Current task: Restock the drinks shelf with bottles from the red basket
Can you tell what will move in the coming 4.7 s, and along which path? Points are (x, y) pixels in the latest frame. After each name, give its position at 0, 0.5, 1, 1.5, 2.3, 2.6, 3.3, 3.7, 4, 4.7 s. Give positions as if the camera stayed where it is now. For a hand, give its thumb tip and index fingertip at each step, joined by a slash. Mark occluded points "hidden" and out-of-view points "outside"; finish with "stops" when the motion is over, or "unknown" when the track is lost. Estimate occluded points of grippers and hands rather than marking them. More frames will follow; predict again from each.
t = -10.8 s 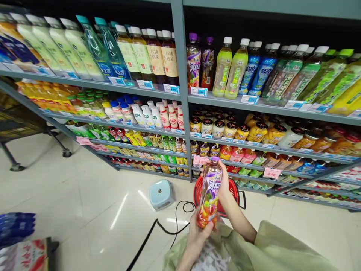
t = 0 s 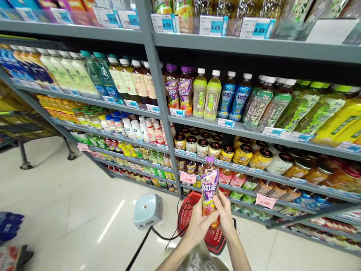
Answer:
purple-capped iced tea bottle: (186, 92) (186, 92) (186, 92) (186, 92) (181, 92) (182, 93) (184, 91) (186, 90) (187, 90) (178, 85)
purple-capped iced tea bottle: (210, 193) (211, 193) (206, 189) (222, 192) (209, 173) (206, 165) (207, 167) (209, 169) (210, 170) (207, 169)
left hand: (217, 211)/(215, 197) (215, 209)/(214, 197) (208, 208)/(204, 195) (216, 211)/(214, 195) (182, 106)/(189, 87) (177, 102)/(189, 84) (184, 93)/(193, 79) (185, 88)/(196, 76) (188, 88)/(198, 75) (175, 90)/(181, 92)
right hand: (212, 197)/(209, 191) (212, 195)/(209, 193) (206, 196)/(207, 186) (219, 193)/(220, 183) (209, 166)/(204, 163) (203, 160)/(199, 160) (202, 159)/(203, 154) (202, 161)/(203, 156) (203, 162)/(204, 156) (199, 160)/(200, 158)

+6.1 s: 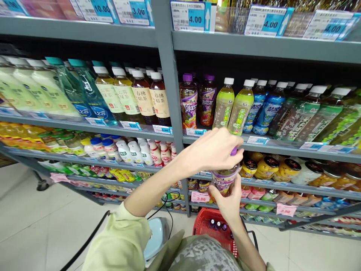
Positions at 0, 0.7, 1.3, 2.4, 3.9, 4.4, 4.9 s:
purple-capped iced tea bottle: (226, 173) (207, 96) (205, 106) (207, 116) hidden hidden hidden
left hand: (239, 149)/(229, 153) (217, 61)/(217, 74) (218, 79)/(214, 83) (339, 250)/(342, 257) unknown
right hand: (209, 184)/(225, 168) (212, 186)/(215, 177) (212, 188)/(211, 186) (228, 238)/(235, 246) (244, 261)/(246, 254) (237, 231)/(238, 225) (237, 234)/(238, 232)

